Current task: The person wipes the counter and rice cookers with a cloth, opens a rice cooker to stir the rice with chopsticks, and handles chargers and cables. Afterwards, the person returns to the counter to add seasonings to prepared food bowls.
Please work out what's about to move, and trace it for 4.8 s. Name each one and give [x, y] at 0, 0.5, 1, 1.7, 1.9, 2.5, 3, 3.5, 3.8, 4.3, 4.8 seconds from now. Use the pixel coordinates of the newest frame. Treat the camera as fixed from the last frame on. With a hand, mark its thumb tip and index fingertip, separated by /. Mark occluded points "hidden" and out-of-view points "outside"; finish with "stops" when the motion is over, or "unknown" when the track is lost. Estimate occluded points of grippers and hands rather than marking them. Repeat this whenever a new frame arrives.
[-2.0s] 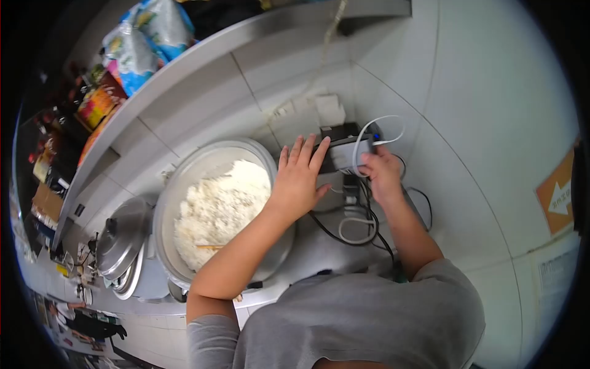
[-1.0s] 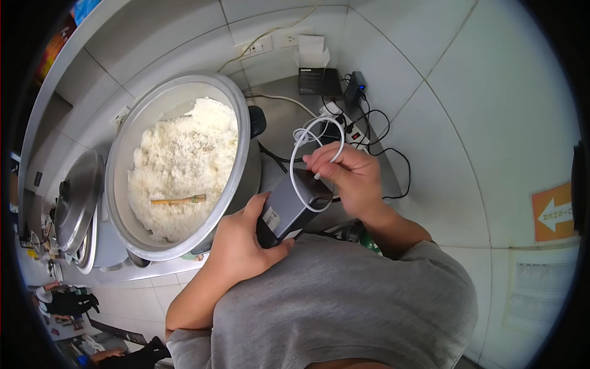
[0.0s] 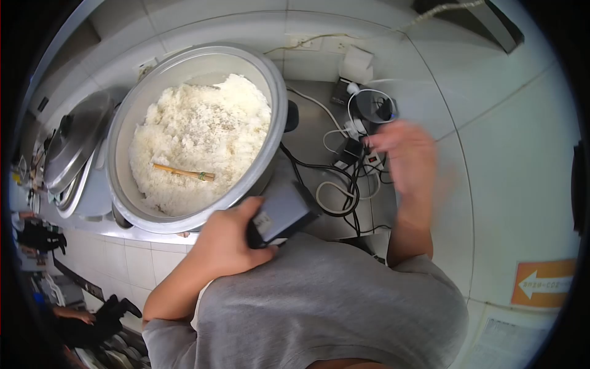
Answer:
black and gray rectangular device: [281, 214] [353, 95] [350, 75] stops
white charger with cable: [354, 128] [354, 128] [354, 128] [356, 124] [359, 127] [360, 103] [360, 27] [155, 289] outside outside outside
left hand: [268, 249]/[262, 204] [331, 116]/[312, 70] [341, 203]/[345, 175] [355, 121]/[352, 114] [357, 136]/[353, 122] [358, 113]/[349, 99] [369, 44]/[340, 18] [131, 294]/[90, 205] outside outside outside
right hand: [397, 139]/[385, 130] [366, 106]/[379, 75] [352, 78]/[355, 65] [375, 120]/[374, 119] [364, 136]/[370, 133] [365, 129]/[374, 121] [405, 113]/[322, 88] [205, 339]/[147, 193] outside outside outside

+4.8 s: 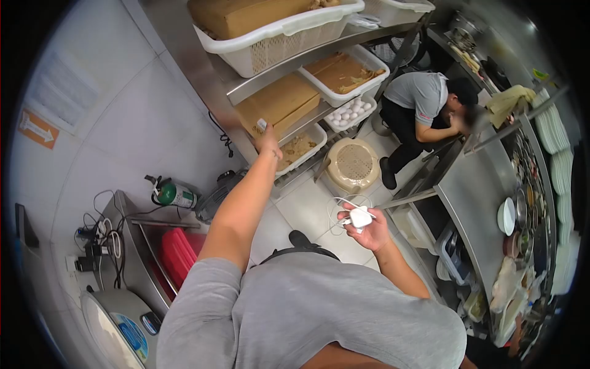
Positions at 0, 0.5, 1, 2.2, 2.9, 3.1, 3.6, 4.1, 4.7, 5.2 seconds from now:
white charger with cable: [360, 217] [273, 96] [274, 112] hidden hidden hidden hidden [268, 104] [268, 104] hidden
flat brown cardboard box: [279, 109] [278, 102] [276, 109] [285, 106] [278, 104] [276, 103] [281, 104] [271, 105] [275, 107] [254, 112]
left hand: [267, 124]/[259, 132] [301, 72]/[293, 76] [297, 92]/[294, 93] [303, 126]/[307, 105] [281, 74]/[277, 70] [275, 79]/[270, 72] [270, 76]/[257, 69] [267, 200]/[262, 186] [203, 242]/[200, 232] [201, 264]/[197, 254]
right hand: [371, 208]/[345, 205] [288, 91]/[281, 89] [293, 106]/[295, 96] [309, 86]/[305, 77] [271, 120]/[270, 117] [282, 126]/[277, 114] [265, 82]/[262, 72] [276, 109]/[268, 94] [303, 64]/[305, 64] [291, 121]/[287, 110]

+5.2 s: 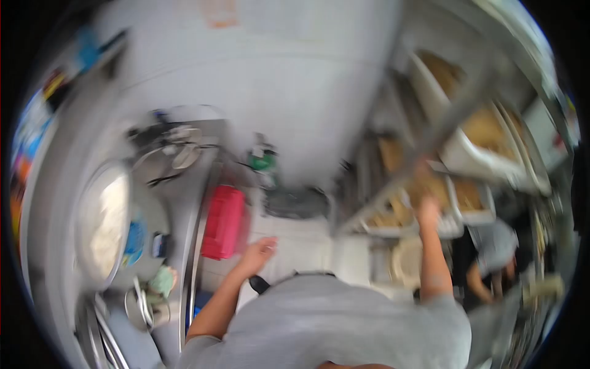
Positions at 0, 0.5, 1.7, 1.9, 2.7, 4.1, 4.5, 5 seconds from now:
black and gray rectangular device: [134, 136] [134, 136] [131, 137] [137, 140] [143, 118] hidden hidden hidden
left hand: [274, 251]/[275, 240] [73, 211]/[71, 192] unknown
right hand: [421, 204]/[423, 194] [194, 205]/[185, 190] [123, 127]/[122, 127] [128, 131]/[127, 131] [140, 100]/[146, 96] unknown

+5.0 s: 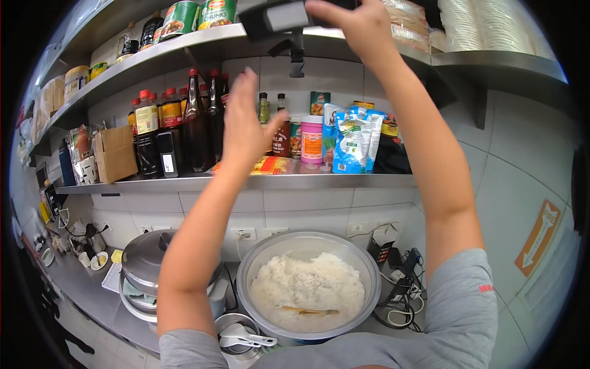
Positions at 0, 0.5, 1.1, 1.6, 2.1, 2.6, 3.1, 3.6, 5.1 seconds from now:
black and gray rectangular device: [295, 16] outside hidden hidden hidden hidden hidden hidden hidden
wooden chopsticks: [309, 311] [309, 311] [309, 311] [309, 311] [309, 311] [309, 311] [299, 282] [273, 286] [265, 288]
left hand: [282, 114]/[256, 80] [271, 163]/[259, 158] [269, 166]/[262, 156] [268, 163]/[260, 154] [252, 308]/[247, 281] outside [237, 314]/[231, 305] [245, 288]/[233, 277] [243, 283]/[233, 271]
right hand: [315, 6]/outside outside outside [312, 4]/outside [353, 353]/[338, 335] [306, 357]/[299, 349] [310, 285]/[311, 282] [283, 289]/[283, 290] [274, 290]/[276, 290]

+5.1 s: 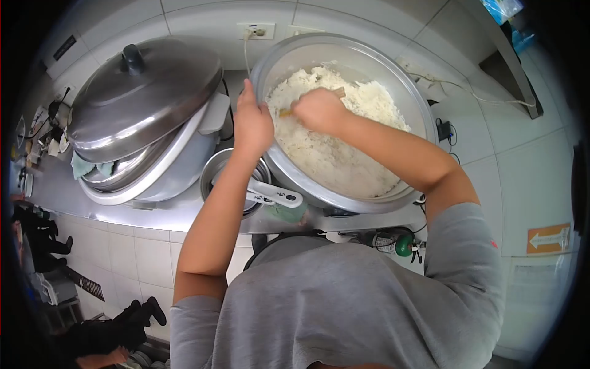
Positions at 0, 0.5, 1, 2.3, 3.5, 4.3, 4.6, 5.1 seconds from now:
wooden chopsticks: [293, 112] [311, 81] [347, 83] [413, 141] [380, 170] [396, 147] [392, 98] [408, 148]
left hand: [262, 103]/[244, 82] [262, 102]/[244, 81] [261, 98]/[245, 79] [350, 214]/[346, 156] [354, 213]/[345, 160] stops
right hand: [308, 116]/[310, 116] [321, 84]/[323, 85] [361, 87]/[361, 89] [417, 145]/[419, 142] [390, 176]/[391, 174] [405, 143]/[410, 140] [396, 106]/[397, 105] [415, 149]/[416, 146]

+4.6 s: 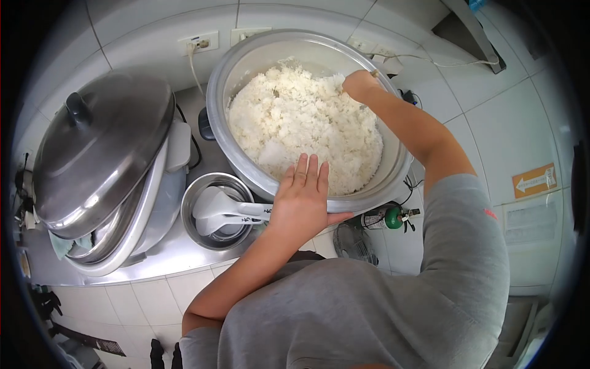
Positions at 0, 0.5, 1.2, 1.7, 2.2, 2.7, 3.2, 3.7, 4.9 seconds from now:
wooden chopsticks: [355, 83] [381, 130] [362, 118] [351, 104] [312, 89] [318, 134] [322, 159] [408, 117] [236, 190]
left hand: [347, 214]/[323, 166] [351, 215]/[326, 165] [349, 214]/[327, 161] [321, 360]/[371, 279] outside/[384, 319] [276, 176]/[230, 156] [272, 175]/[228, 152] [270, 173]/[227, 152] [179, 322]/[171, 311]
right hand: [360, 90]/[360, 89] [389, 130]/[388, 126] [363, 130]/[368, 125] [360, 107]/[363, 106] [315, 89]/[317, 91] [325, 123]/[326, 123] [336, 137]/[332, 135] [423, 138]/[409, 129] [200, 215]/[201, 199]

